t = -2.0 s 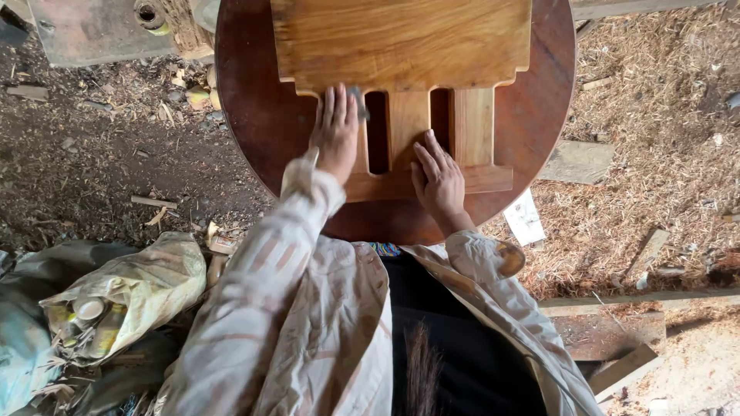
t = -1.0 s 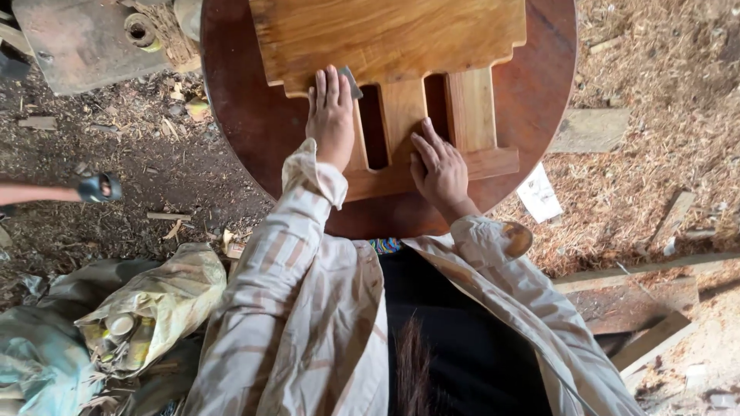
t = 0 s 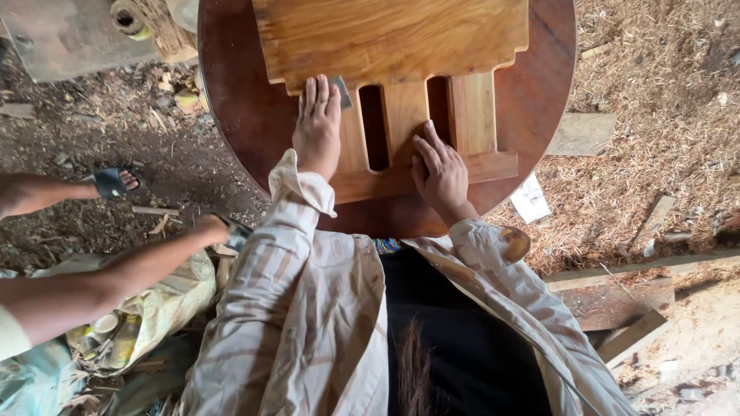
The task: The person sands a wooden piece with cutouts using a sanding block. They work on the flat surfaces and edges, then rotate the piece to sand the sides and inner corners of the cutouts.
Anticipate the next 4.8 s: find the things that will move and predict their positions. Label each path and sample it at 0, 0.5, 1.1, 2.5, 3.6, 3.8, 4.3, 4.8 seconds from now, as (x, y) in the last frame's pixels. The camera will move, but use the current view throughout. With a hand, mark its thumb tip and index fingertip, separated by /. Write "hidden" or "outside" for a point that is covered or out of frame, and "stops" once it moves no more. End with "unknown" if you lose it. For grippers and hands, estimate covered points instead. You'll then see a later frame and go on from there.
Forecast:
folded gray sandpaper pad: (339, 94) (331, 106) (327, 140) (359, 108) (369, 166) (342, 97) (345, 129) (415, 176)
left hand: (330, 112)/(334, 88) (322, 125)/(326, 99) (322, 160)/(322, 132) (334, 122)/(351, 93) (357, 177)/(372, 158) (310, 104)/(337, 79) (328, 138)/(344, 120) (405, 187)/(409, 172)
right hand: (414, 157)/(414, 136) (413, 157)/(413, 135) (414, 158)/(414, 134) (415, 157)/(414, 138) (412, 156)/(413, 136) (412, 157)/(414, 139) (411, 158)/(413, 137) (422, 175)/(433, 164)

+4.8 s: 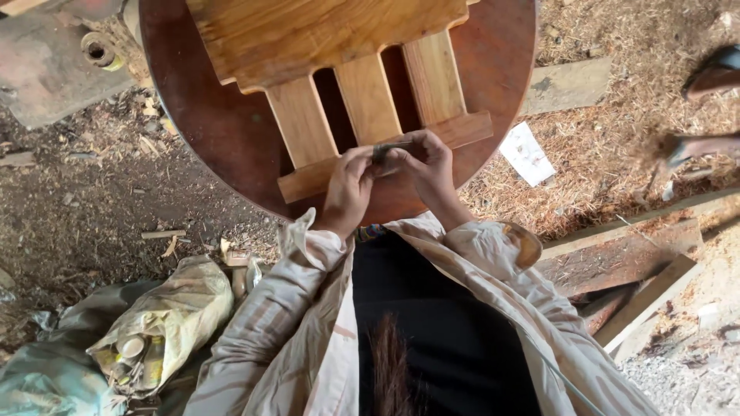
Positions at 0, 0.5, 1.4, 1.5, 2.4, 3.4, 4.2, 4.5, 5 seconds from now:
wooden piece with slotted cutouts: (350, 49) (350, 49) (350, 49) (350, 49) (350, 49) (350, 49) (347, 55) (332, 57) (323, 71)
folded gray sandpaper pad: (386, 154) (406, 149) (373, 75) (380, 120) (387, 81) (373, 97) (439, 124) (463, 146) (458, 165)
left hand: (379, 167)/(380, 150) (303, 80)/(257, 36) (329, 122)/(307, 80) (326, 120)/(308, 81) (332, 131)/(306, 79) (313, 115)/(307, 81) (357, 188)/(349, 152) (326, 196)/(325, 160) (383, 228)/(410, 191)
right hand: (392, 151)/(402, 137) (390, 172)/(375, 161) (347, 96)/(337, 86) (353, 141)/(345, 128) (358, 100)/(352, 90) (343, 122)/(342, 107) (456, 112)/(457, 109) (476, 137)/(491, 132) (449, 160)/(466, 157)

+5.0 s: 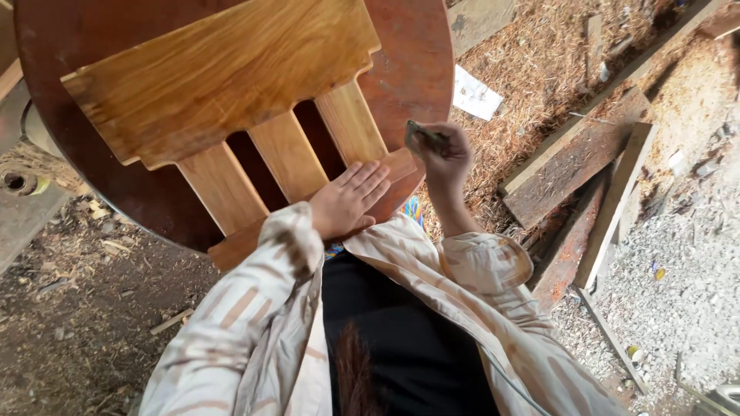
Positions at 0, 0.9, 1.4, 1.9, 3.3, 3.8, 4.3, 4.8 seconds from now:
folded gray sandpaper pad: (424, 138) (362, 88) (366, 86) (354, 109) (370, 173) (347, 175) (348, 166) (350, 160)
left hand: (381, 225)/(390, 180) (310, 161)/(275, 128) (264, 188)/(217, 160) (258, 197)/(213, 172) stops
right hand: (414, 137)/(428, 128) (353, 106)/(341, 88) (354, 103)/(345, 85) (335, 136)/(325, 126) (369, 192)/(353, 191) (345, 188)/(332, 177) (335, 151)/(334, 142) (336, 163)/(339, 142)

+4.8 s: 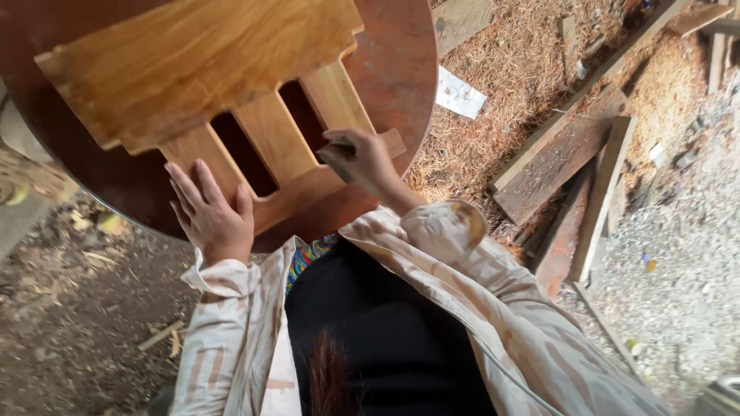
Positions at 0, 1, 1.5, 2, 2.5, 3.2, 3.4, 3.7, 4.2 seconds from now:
folded gray sandpaper pad: (338, 150) (356, 136) (346, 138) (340, 131) (299, 90) (300, 45) (314, 39) (275, 69) hidden
right hand: (324, 154)/(326, 133) (345, 142)/(363, 130) (334, 146)/(352, 133) (330, 139)/(344, 127) (306, 84)/(303, 83) (296, 36)/(302, 37) (298, 42)/(318, 38) (287, 62)/(277, 61) (296, 49)/(286, 53)

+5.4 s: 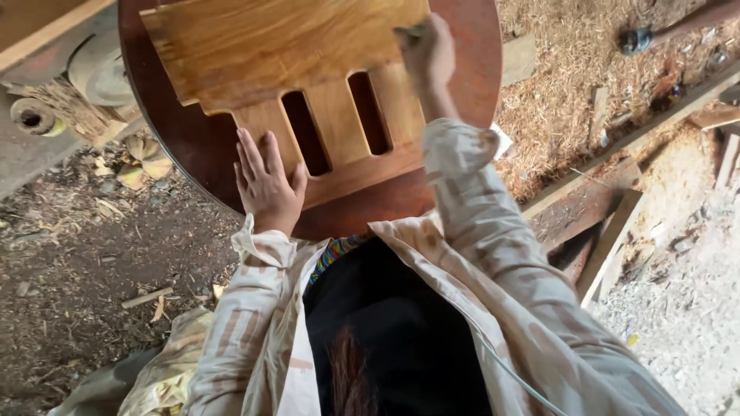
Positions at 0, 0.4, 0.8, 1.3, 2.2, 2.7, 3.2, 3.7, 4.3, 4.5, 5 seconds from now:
wooden piece with slotted cutouts: (319, 72) (319, 73) (293, 76) (247, 80) (250, 84) (300, 51) (291, 46) (300, 48) (297, 48) (298, 43) (288, 48)
folded gray sandpaper pad: (409, 36) (436, 144) (391, 181) (371, 81) (378, 162) (331, 132) (324, 131) (307, 131) (310, 140) (298, 114) (327, 122)
left hand: (301, 164)/(267, 134) (277, 241)/(251, 225) (250, 228)/(235, 233) (281, 222)/(240, 227) (223, 249)/(140, 197) (329, 230)/(247, 133) (318, 213)/(241, 89) (339, 216)/(266, 87) (338, 215)/(268, 86) (343, 215)/(270, 79) (327, 217)/(256, 79)
right hand: (398, 29)/(416, 33) (420, 142)/(429, 131) (378, 187)/(384, 171) (355, 80)/(377, 72) (373, 156)/(385, 152) (329, 130)/(336, 117) (316, 168)/(331, 115) (325, 145)/(313, 122) (315, 144)/(314, 131) (321, 120)/(304, 113) (332, 128)/(333, 118)

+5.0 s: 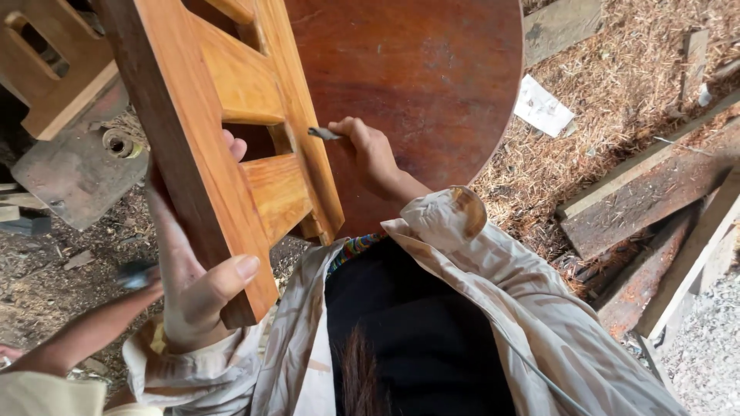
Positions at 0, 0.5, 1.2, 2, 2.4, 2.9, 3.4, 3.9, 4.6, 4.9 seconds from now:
wooden piece with slotted cutouts: (249, 83) (258, 93) (263, 77) (249, 83) (245, 86) (238, 91) (232, 89) (228, 93) (241, 89) (236, 93)
folded gray sandpaper pad: (325, 134) (294, 132) (293, 148) (273, 139) (270, 141) (291, 151) (344, 120) (310, 150) (286, 130) (309, 124)
left hand: (249, 260)/(181, 136) (257, 259)/(184, 139) (251, 261)/(180, 137) (236, 260)/(161, 146) (239, 259)/(167, 144) (233, 262)/(157, 149) (225, 263)/(155, 148) (225, 266)/(156, 149) (238, 261)/(158, 146) (224, 265)/(153, 152)
right hand: (331, 139)/(331, 130) (303, 134)/(306, 125) (306, 156)/(304, 148) (295, 131)/(286, 126) (289, 131)/(283, 127) (309, 139)/(300, 136) (345, 134)/(350, 132) (308, 162)/(321, 153) (294, 137)/(315, 136) (318, 130)/(307, 147)

